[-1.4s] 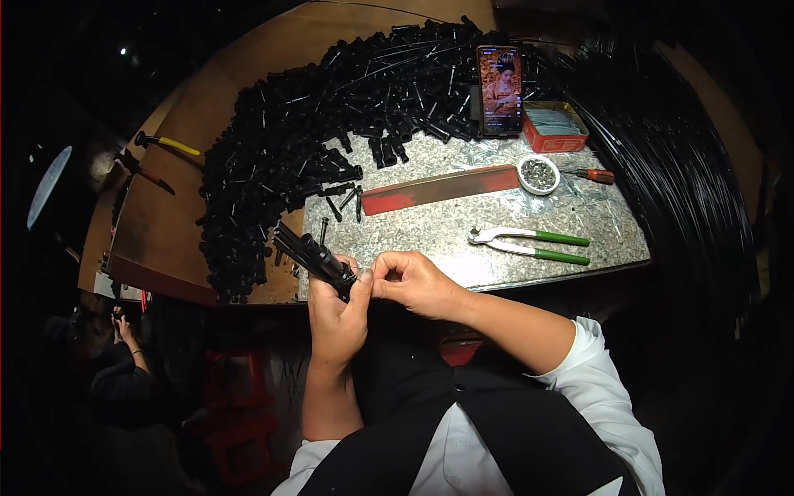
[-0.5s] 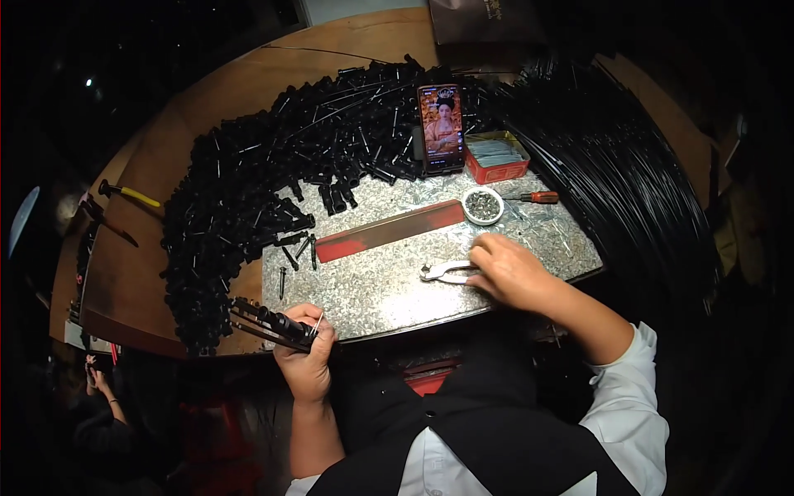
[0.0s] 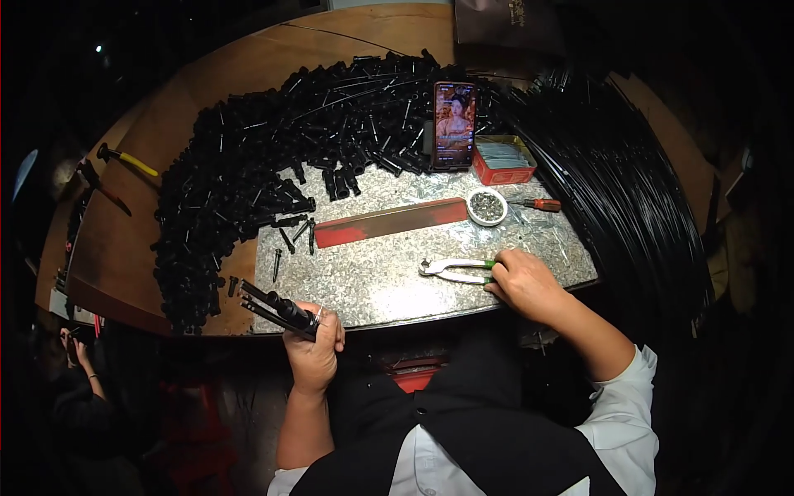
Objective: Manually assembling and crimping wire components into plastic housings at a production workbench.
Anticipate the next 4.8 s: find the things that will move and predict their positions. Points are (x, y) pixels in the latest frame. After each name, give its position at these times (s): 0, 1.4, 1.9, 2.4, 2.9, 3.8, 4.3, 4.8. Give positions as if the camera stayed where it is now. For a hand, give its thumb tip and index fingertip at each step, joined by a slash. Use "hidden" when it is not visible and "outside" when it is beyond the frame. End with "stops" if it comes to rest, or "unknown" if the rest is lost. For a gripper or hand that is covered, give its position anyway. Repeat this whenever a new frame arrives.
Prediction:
bundle of black umbrella ribs with plastic hub: (285, 314) (301, 327) (316, 332) (302, 330) (312, 317) (333, 312) (325, 320) (332, 322)
green-handled pincers: (478, 270) (409, 312) (415, 371) (410, 350) (414, 327) (420, 331) (421, 341) (432, 332)
left hand: (329, 312)/(322, 319) (362, 351)/(325, 309) (360, 382)/(358, 331) (344, 373)/(347, 327) (357, 358)/(350, 322) (374, 360)/(360, 302) (366, 362)/(347, 306) (372, 375)/(352, 315)
right hand: (490, 287)/(501, 275) (434, 314)/(439, 301) (439, 397)/(430, 383) (432, 354)/(437, 350) (441, 342)/(438, 323) (451, 347)/(441, 327) (438, 362)/(445, 349) (469, 329)/(475, 311)

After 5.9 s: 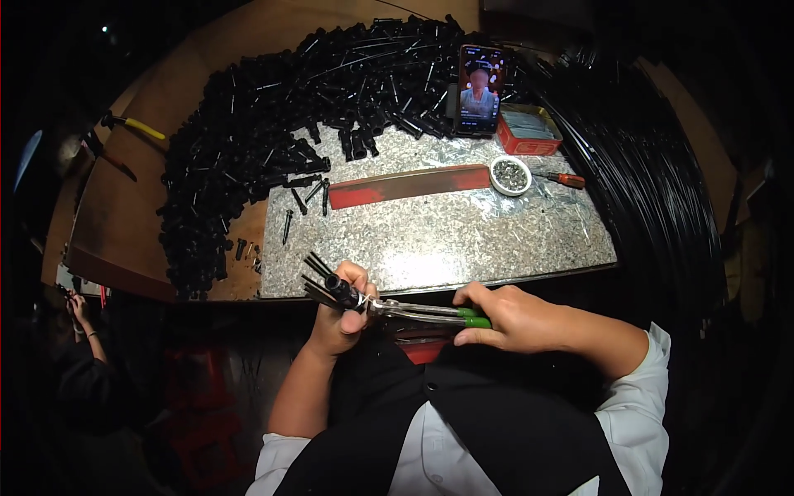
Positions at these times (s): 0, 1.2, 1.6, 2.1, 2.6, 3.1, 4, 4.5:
bundle of black umbrella ribs with plastic hub: (336, 288) (340, 276) (347, 274) (352, 290) (365, 312) (358, 305) (366, 266) (371, 267)
green-handled pincers: (440, 315) (461, 267) (460, 274) (459, 297) (462, 334) (457, 309) (453, 303) (462, 298)
left hand: (354, 324)/(356, 288) (389, 321)/(363, 290) (395, 320)/(363, 284) (401, 328)/(371, 297) (396, 367)/(403, 302) (400, 349)/(397, 297) (404, 324)/(398, 279) (407, 314)/(406, 279)
right hand: (462, 342)/(471, 307) (499, 256)/(512, 248) (492, 263)/(516, 259) (490, 315)/(503, 293) (495, 357)/(492, 349) (479, 331)/(475, 296) (486, 316)/(483, 304) (484, 331)/(492, 290)

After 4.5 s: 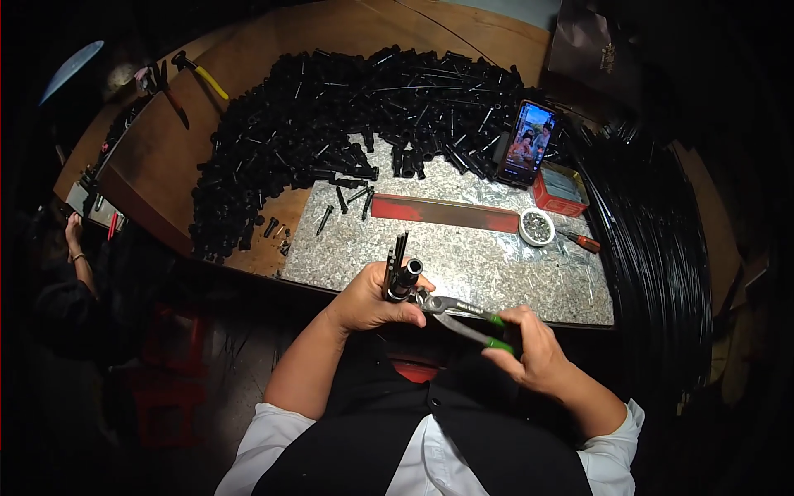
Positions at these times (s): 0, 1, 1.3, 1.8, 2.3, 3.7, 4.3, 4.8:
bundle of black umbrella ribs with plastic hub: (402, 274) (402, 284) stops
green-handled pincers: (474, 324) (476, 321) (474, 318) (478, 316) (472, 327) (481, 315) stops
left hand: (424, 325)/(430, 294) (430, 328)/(428, 291) (434, 334)/(425, 294) (436, 331)/(423, 292) (419, 337)/(423, 304) (437, 339)/(435, 289) (440, 338)/(433, 287) (440, 332)/(429, 286)
right hand: (486, 357)/(502, 322) (495, 344)/(499, 323) (496, 342)/(491, 318) (500, 338)/(495, 310) (494, 349)/(488, 331) (490, 321)/(504, 303) (491, 314)/(511, 272) (479, 321)/(498, 300)

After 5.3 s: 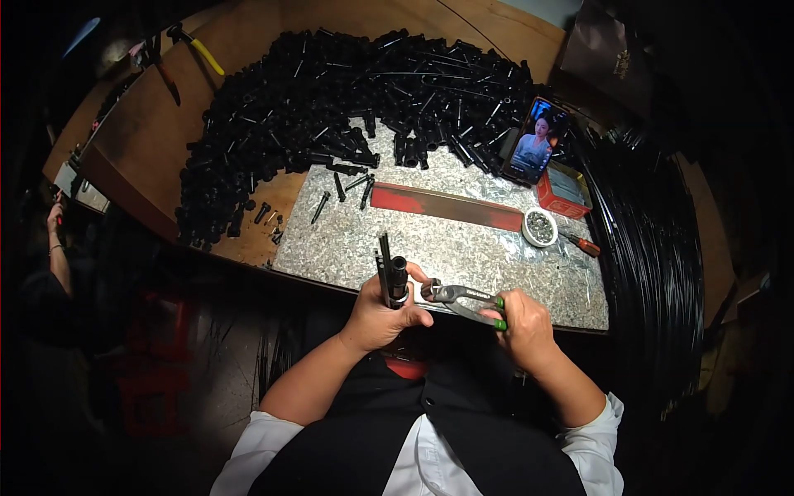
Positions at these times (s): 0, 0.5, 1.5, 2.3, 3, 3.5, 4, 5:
bundle of black umbrella ribs with plastic hub: (392, 275) (335, 264) (371, 290) (376, 304) (368, 298) (361, 294) (371, 301) (372, 304)
green-handled pincers: (479, 305) (537, 223) (488, 230) (414, 306) (420, 301) (409, 316) (422, 302) (452, 310)
left hand: (435, 320)/(421, 287) (380, 287)/(365, 258) (413, 329)/(400, 276) (417, 351)/(407, 282) (398, 345)/(399, 289) (409, 344)/(396, 272) (409, 347)/(389, 265) (407, 352)/(400, 274)
right hand: (486, 312)/(502, 303) (542, 241)/(549, 240) (479, 250)/(484, 246) (408, 318)/(413, 306) (400, 316)/(401, 305) (410, 318)/(412, 309) (400, 316)/(404, 304) (399, 318)/(403, 315)

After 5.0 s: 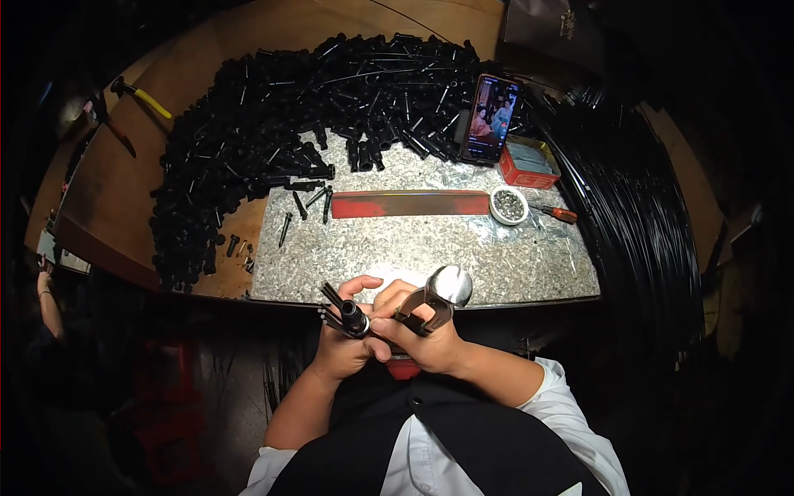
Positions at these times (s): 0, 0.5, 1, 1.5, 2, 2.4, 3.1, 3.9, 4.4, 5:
bundle of black umbrella ribs with plastic hub: (347, 316) (345, 314) (322, 318) (264, 312) (289, 313) (305, 310) (326, 310) (296, 318) (311, 335) (230, 301)
green-handled pincers: (428, 308) (430, 309) (377, 299) (369, 317) (382, 327) (396, 323) (406, 322) (403, 335) (403, 348) (446, 263)
left hand: (389, 358)/(372, 281) (386, 358)/(369, 280) (357, 360)/(355, 280) (288, 347)/(313, 281) (323, 355)/(352, 309) (345, 353)/(366, 302) (381, 354)/(376, 304) (337, 362)/(351, 310) (370, 357)/(373, 336) (250, 281)/(260, 302)
right hand: (376, 326)/(380, 321) (376, 326)/(375, 322) (354, 333)/(355, 320) (399, 342)/(381, 304) (424, 333)/(389, 301) (438, 324)/(407, 293) (450, 319)/(417, 290) (450, 341)/(411, 307) (455, 350)/(414, 321) (445, 286)/(448, 243)

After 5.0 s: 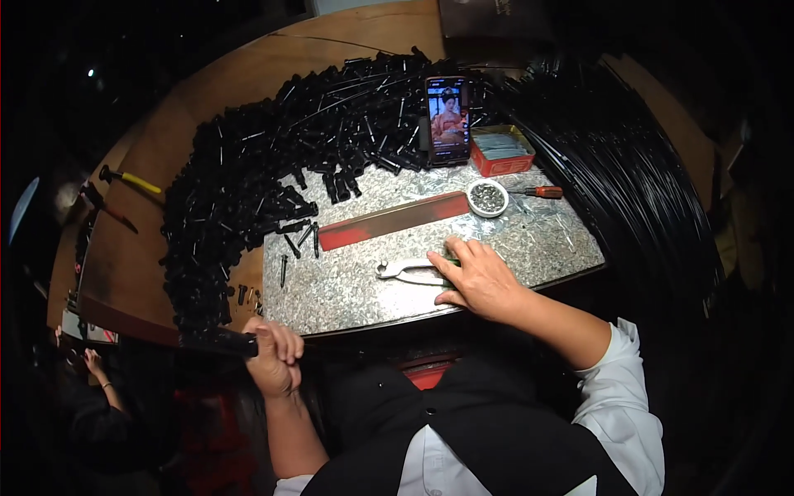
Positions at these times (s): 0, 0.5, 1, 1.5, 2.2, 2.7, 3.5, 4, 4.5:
bundle of black umbrella ribs with plastic hub: (242, 343) (402, 345) (427, 299) (392, 319) (391, 301) (386, 298) (395, 287) (392, 277) (397, 277)
left hand: (255, 324)/(269, 340) (233, 329)/(265, 346) (376, 338)/(372, 318) (351, 277)/(330, 248) (373, 276)/(368, 271) (360, 279)/(358, 271) (368, 251)/(372, 241) (227, 299)/(229, 290) (239, 250)/(237, 242)
right hand: (439, 292)/(431, 251) (443, 374)/(421, 314) (416, 345)/(431, 329) (398, 366)/(417, 351) (376, 295)/(393, 300) (378, 307)/(407, 299) (391, 281)/(396, 264) (382, 267)/(393, 262) (385, 263)/(388, 258)

